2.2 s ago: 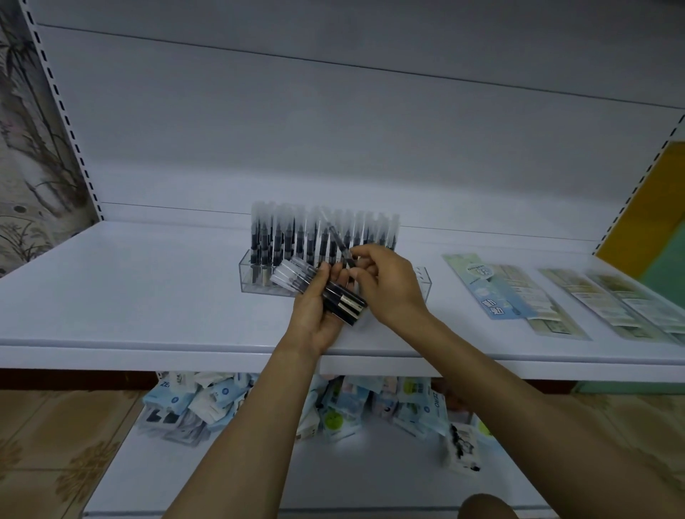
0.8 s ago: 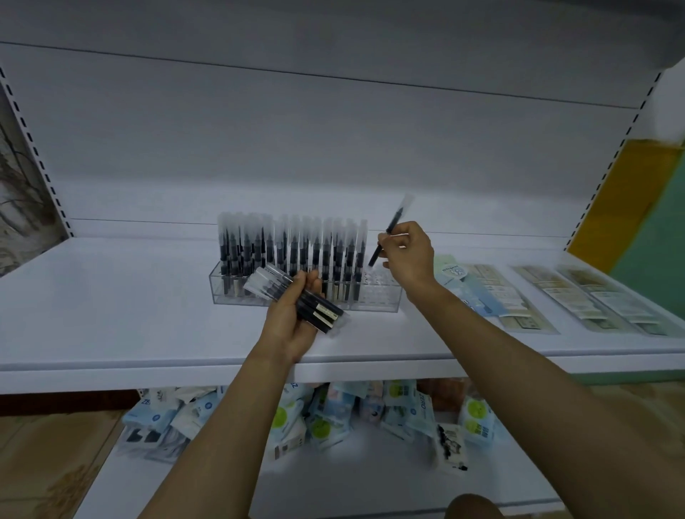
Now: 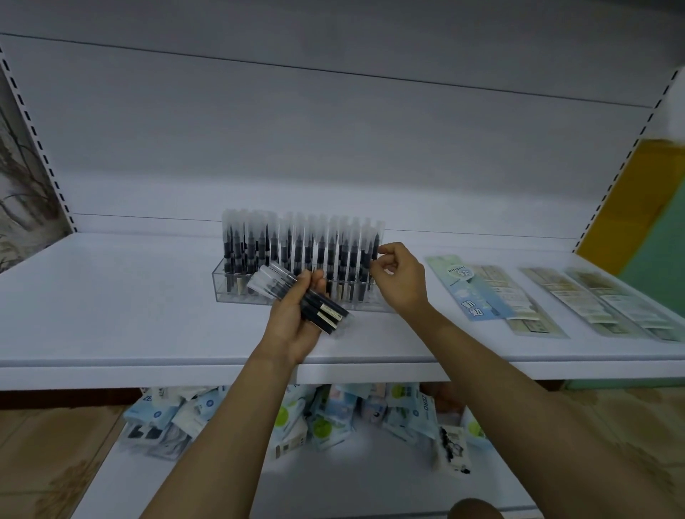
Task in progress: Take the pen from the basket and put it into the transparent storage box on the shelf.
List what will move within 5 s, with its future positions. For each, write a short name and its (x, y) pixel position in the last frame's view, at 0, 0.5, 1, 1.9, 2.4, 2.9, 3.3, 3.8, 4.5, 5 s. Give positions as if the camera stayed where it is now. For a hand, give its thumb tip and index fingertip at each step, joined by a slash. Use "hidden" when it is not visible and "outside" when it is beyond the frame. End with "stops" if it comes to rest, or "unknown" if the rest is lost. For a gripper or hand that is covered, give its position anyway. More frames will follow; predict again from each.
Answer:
black pen with clear cap: hidden hidden hidden hidden (308, 277) (366, 243) (382, 249) (400, 237) (385, 247) (387, 251)
left hand: (312, 273)/(315, 271) (311, 274)/(315, 272) (312, 274)/(316, 272) (304, 273)/(321, 267) (295, 264)/(321, 267) (295, 266)/(315, 267) (295, 265)/(314, 266) (302, 267)/(314, 268) stops
right hand: (374, 264)/(377, 254) (374, 262)/(379, 261) (383, 261)/(391, 245) (316, 292)/(317, 304) (323, 285)/(316, 284) (364, 263)/(356, 253) (371, 264)/(371, 250) (394, 251)/(393, 238) (382, 260)/(384, 250) (374, 259)/(385, 253)

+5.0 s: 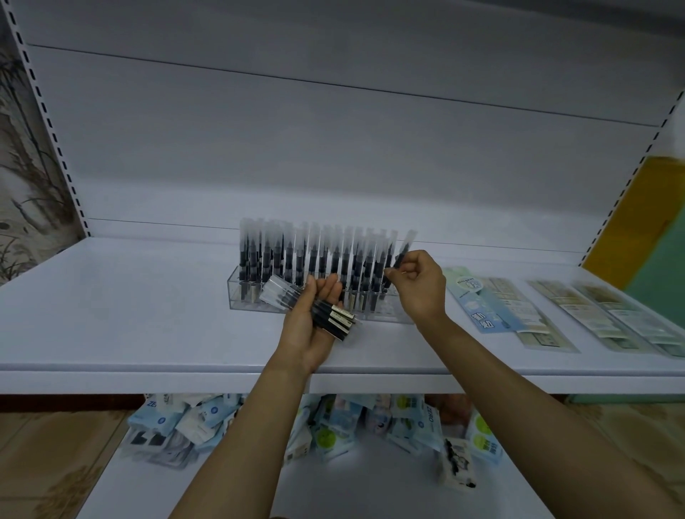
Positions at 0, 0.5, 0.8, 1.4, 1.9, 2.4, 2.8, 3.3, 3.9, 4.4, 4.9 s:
black pen with clear cap: hidden hidden hidden hidden hidden hidden (314, 292) (316, 279) (382, 258) (414, 250) (412, 254)
left hand: (316, 276)/(329, 278) (317, 276)/(330, 278) (317, 277)/(330, 278) (317, 276)/(329, 279) (313, 277)/(327, 280) (313, 279)/(330, 278) (299, 277)/(330, 281) (305, 279)/(334, 283) (309, 277)/(323, 281) stops
right hand: (387, 269)/(398, 264) (384, 271)/(396, 263) (386, 276)/(394, 270) (398, 274)/(405, 269) (326, 332)/(329, 312) (325, 303)/(324, 291) (327, 296)/(322, 286) (334, 294)/(328, 287) (382, 277)/(381, 269) (404, 269)/(405, 262) (402, 271)/(401, 272)

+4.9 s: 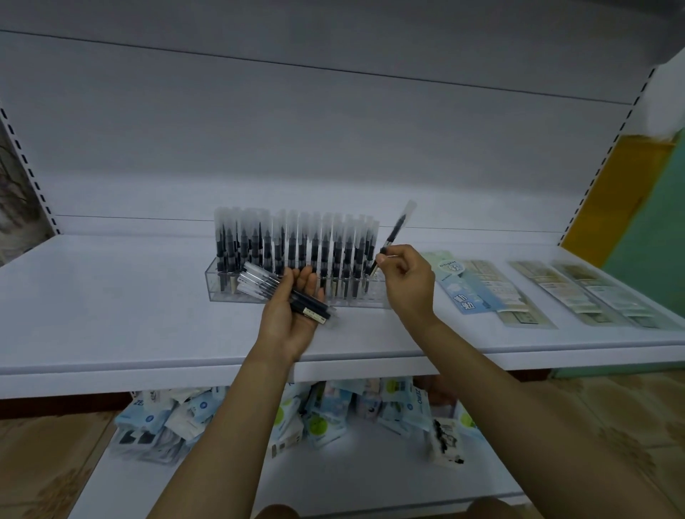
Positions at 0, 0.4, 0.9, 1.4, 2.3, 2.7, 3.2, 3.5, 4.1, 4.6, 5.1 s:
black pen with clear cap: (392, 239) (370, 253) (374, 252) (373, 256) hidden hidden hidden hidden hidden hidden hidden
black pen with clear cap: hidden hidden hidden hidden hidden (300, 273) (311, 258) (342, 251) (407, 216) (387, 232) (385, 243)
left hand: (293, 268)/(301, 270) (295, 270)/(302, 270) (294, 270)/(301, 268) (296, 269)/(304, 267) (302, 268)/(318, 263) (297, 267)/(324, 269) (307, 272)/(317, 268) stops
right hand: (383, 256)/(381, 257) (369, 265)/(370, 265) (371, 263)/(372, 266) (370, 265)/(372, 264) (311, 297)/(312, 283) (317, 289)/(316, 287) (329, 282)/(318, 275) (338, 273)/(335, 264) (400, 226)/(400, 224) (390, 246)/(385, 243) (377, 258)/(381, 257)

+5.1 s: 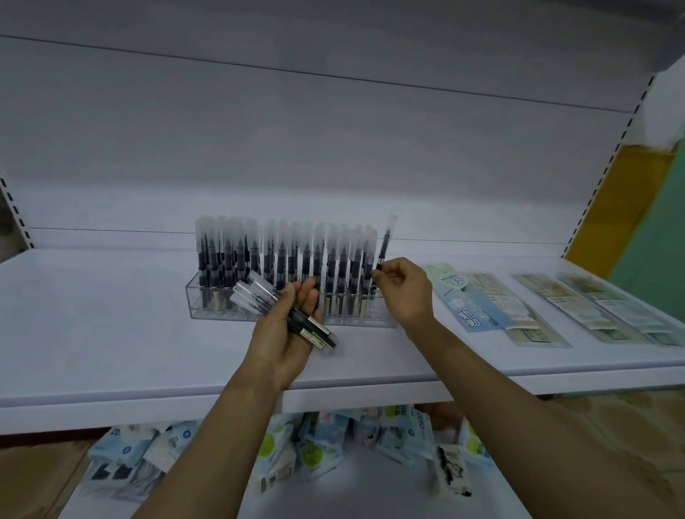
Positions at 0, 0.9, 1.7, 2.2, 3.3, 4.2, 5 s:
black pen with clear cap: (382, 255) (378, 268) (377, 268) (379, 256) hidden hidden hidden
black pen with clear cap: hidden hidden hidden hidden (280, 281) (354, 268) (395, 239)
left hand: (297, 285)/(307, 279) (297, 286)/(307, 279) (296, 285)/(305, 279) (293, 283)/(309, 275) (272, 286)/(303, 279) (277, 286)/(294, 281) (282, 285)/(301, 278)
right hand: (374, 271)/(378, 270) (383, 280)/(376, 278) (379, 279)/(375, 277) (362, 260)/(360, 259) (306, 291)/(301, 290) (347, 279)/(346, 283) (396, 231)/(404, 225)

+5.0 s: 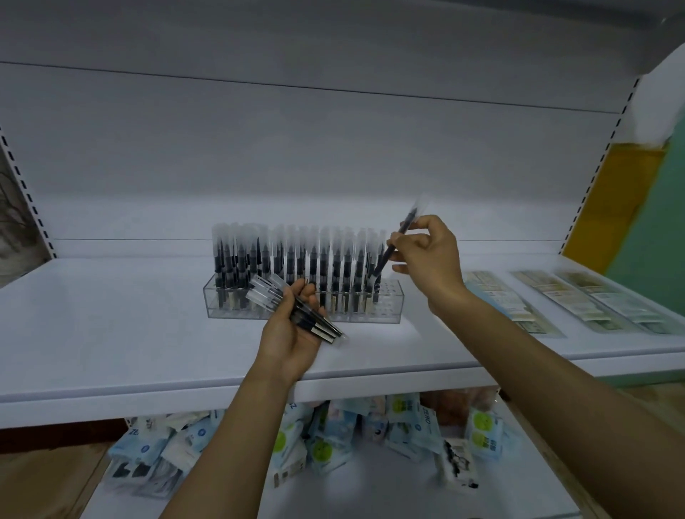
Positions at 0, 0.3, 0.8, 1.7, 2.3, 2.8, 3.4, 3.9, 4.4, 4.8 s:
bunch of black pens with clear caps: (294, 308) (295, 309) (296, 309) (302, 308) (301, 309) (300, 309) (331, 301) (403, 285) (409, 298) (362, 284)
black pen with clear cap: (395, 241) (397, 239) (383, 261) (380, 264) (380, 264) hidden hidden hidden hidden hidden
black pen with clear cap: hidden hidden hidden hidden (407, 250) (393, 249) (381, 267) hidden hidden hidden
black pen with clear cap: hidden hidden hidden hidden hidden hidden hidden (421, 275) (428, 289) (425, 230)
left hand: (292, 286)/(308, 280) (292, 286)/(309, 279) (293, 287)/(310, 279) (304, 288)/(325, 276) (303, 289)/(322, 275) (303, 288)/(321, 274) (342, 274)/(361, 268) (437, 266)/(437, 285) (429, 267)/(433, 288) (379, 272)/(383, 281)
right hand: (396, 234)/(403, 228) (390, 235)/(402, 231) (380, 257)/(389, 254) (317, 309)/(320, 306) (389, 254)/(407, 252) (380, 254)/(397, 254) (370, 273)/(388, 267) (411, 254)/(406, 252) (431, 259)/(414, 262) (438, 200)/(434, 208)

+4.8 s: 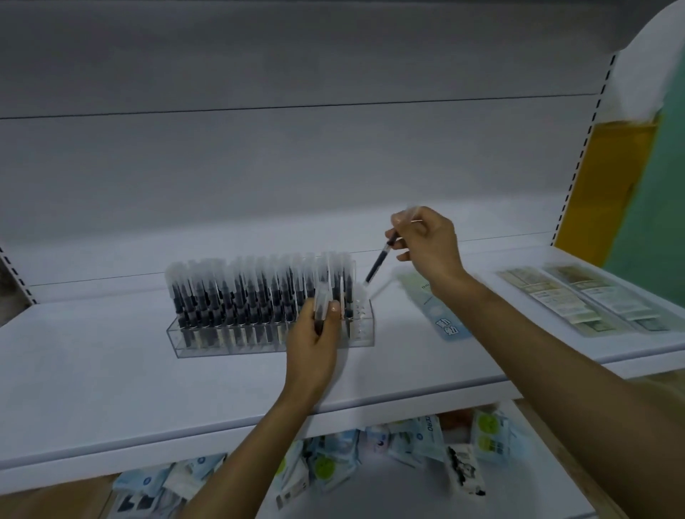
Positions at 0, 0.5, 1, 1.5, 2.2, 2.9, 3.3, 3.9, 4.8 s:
black pen with clear cap: (387, 248) (365, 262) (364, 261) (361, 271) (360, 289) (357, 281) hidden hidden hidden
black pen with clear cap: hidden hidden hidden hidden hidden (333, 318) (368, 263) (358, 290) (355, 289)
left hand: (337, 302)/(344, 309) (318, 309)/(333, 322) (323, 310)/(337, 325) (323, 312)/(339, 326) (323, 313)/(338, 327) (339, 317)/(349, 343) (321, 311)/(343, 324) stops
right hand: (397, 216)/(395, 224) (361, 234)/(367, 242) (357, 231)/(364, 237) (352, 244)/(359, 250) (358, 267)/(360, 267) (341, 303)/(344, 301) (389, 238)/(387, 234) (366, 269)/(364, 260) (361, 260)/(366, 234)

